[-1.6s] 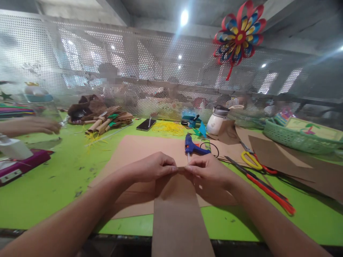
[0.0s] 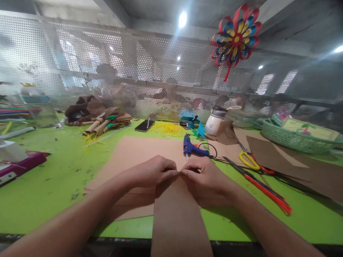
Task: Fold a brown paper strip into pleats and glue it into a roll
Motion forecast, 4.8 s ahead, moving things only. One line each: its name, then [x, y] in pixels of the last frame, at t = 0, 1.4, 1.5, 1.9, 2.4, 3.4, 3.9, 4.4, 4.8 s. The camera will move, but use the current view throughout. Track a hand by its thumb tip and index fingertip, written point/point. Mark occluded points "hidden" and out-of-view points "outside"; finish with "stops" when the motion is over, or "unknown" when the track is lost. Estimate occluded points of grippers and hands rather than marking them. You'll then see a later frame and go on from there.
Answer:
brown paper strip: [178, 213] [178, 215] [178, 215] [173, 218] [183, 215] [169, 219] [176, 223] [178, 217] [175, 219]
left hand: [178, 174]/[171, 182] [175, 172]/[169, 179] [174, 172]/[168, 179] [166, 174]/[161, 180] [171, 168]/[167, 172] [179, 160]/[181, 167] [179, 163]/[175, 170] [176, 163]/[174, 163] [174, 166]/[173, 164]
right hand: [184, 173]/[183, 179] [185, 172]/[188, 178] [185, 172]/[189, 179] [186, 176]/[188, 182] [193, 165]/[184, 158] [190, 165]/[189, 164] [182, 166]/[184, 165] [185, 165]/[184, 161] [187, 170]/[184, 162]

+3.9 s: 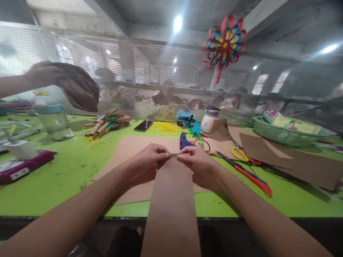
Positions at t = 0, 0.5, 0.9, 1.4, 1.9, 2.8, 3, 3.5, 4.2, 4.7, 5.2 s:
brown paper strip: [173, 206] [174, 201] [171, 202] [175, 205] [179, 207] [180, 204] [179, 204] [177, 204] [178, 203] [177, 200] [181, 198]
left hand: [174, 156]/[171, 162] [172, 156]/[170, 157] [171, 159]/[169, 157] [174, 158]/[172, 168] [176, 164]/[172, 170] [172, 161]/[174, 163] [172, 161]/[173, 163] [172, 161]/[173, 164] [172, 162]/[172, 166] [173, 162]/[169, 167] [170, 161]/[168, 167]
right hand: [178, 158]/[179, 158] [180, 158]/[179, 155] [182, 161]/[179, 154] [177, 160]/[175, 158] [176, 162]/[174, 162] [178, 158]/[180, 162] [178, 158]/[177, 159] [179, 157]/[180, 163] [175, 160]/[175, 166] [176, 159]/[181, 163] [179, 155]/[182, 159]

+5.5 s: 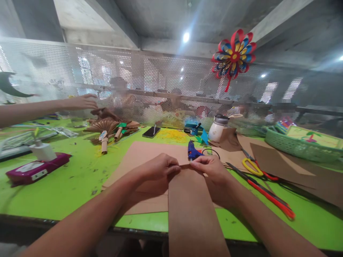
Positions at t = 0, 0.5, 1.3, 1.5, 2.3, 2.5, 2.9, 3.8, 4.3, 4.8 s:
brown paper strip: [192, 211] [193, 211] [193, 210] [192, 210] [195, 211] [195, 211] [193, 210] [185, 213] [177, 213] [184, 209]
left hand: [180, 169]/[175, 177] [178, 170]/[173, 177] [177, 166]/[171, 175] [177, 166]/[171, 174] [178, 167]/[170, 174] [178, 167]/[170, 174] [177, 165]/[169, 172] [181, 167]/[176, 174] [177, 167]/[177, 172] [186, 177]/[189, 177]
right hand: [190, 164]/[194, 169] [191, 164]/[193, 169] [193, 161]/[195, 166] [193, 161]/[196, 167] [194, 161]/[194, 167] [194, 161]/[194, 168] [195, 160]/[194, 166] [191, 164]/[194, 171] [195, 160]/[191, 164] [193, 174]/[190, 172]

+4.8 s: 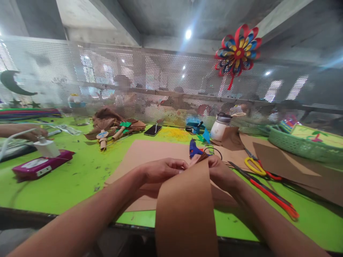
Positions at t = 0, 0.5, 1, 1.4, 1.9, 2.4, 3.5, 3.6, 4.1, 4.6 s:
brown paper strip: [185, 207] [197, 214] [189, 213] [185, 212] [182, 211] [188, 212] stops
left hand: [187, 175]/[191, 176] [187, 171]/[186, 177] [178, 171]/[179, 173] [179, 169]/[179, 170] [185, 163]/[176, 175] [182, 167]/[176, 176] [185, 166]/[181, 174] [185, 166]/[182, 174] [185, 168]/[186, 174] [187, 167]/[181, 177]
right hand: [195, 172]/[191, 170] [188, 174]/[189, 182] [190, 175]/[192, 178] [189, 173]/[185, 169] [188, 169]/[179, 166] [190, 172]/[179, 171] [193, 160]/[197, 171] [192, 159]/[199, 171] [191, 164]/[194, 170] [190, 165]/[193, 170]

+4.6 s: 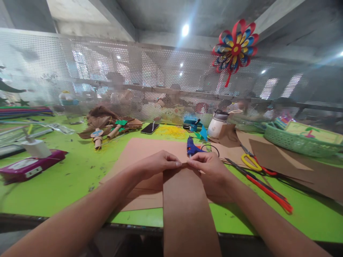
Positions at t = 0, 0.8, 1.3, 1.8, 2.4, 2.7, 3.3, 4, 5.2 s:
brown paper strip: [186, 210] [181, 208] [181, 205] [183, 202] [185, 203] [187, 206] [180, 210] [176, 211] [150, 207]
left hand: [184, 165]/[178, 175] [183, 168]/[182, 173] [184, 166]/[173, 176] [182, 168]/[175, 176] [179, 169]/[172, 176] [177, 167]/[171, 175] [181, 168]/[176, 175] [177, 163]/[170, 169] unknown
right hand: [187, 163]/[190, 168] [186, 166]/[188, 175] [186, 167]/[186, 175] [187, 167]/[188, 176] [189, 168]/[193, 175] [190, 166]/[195, 174] [186, 170]/[190, 174] [189, 165]/[191, 170] [192, 171]/[190, 172]

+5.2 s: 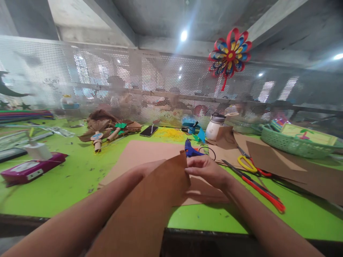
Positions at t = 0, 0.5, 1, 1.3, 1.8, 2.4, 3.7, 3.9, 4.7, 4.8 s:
brown paper strip: [147, 207] [184, 213] [180, 210] [179, 210] [181, 212] [179, 212] [181, 211] stops
right hand: [188, 172]/[187, 173] [182, 168]/[183, 172] [185, 167]/[183, 163] [186, 167]/[182, 164] [182, 166]/[178, 166] [186, 165]/[186, 171] [185, 166]/[184, 170] [186, 166]/[187, 173] [184, 167]/[183, 175] [184, 167]/[180, 173]

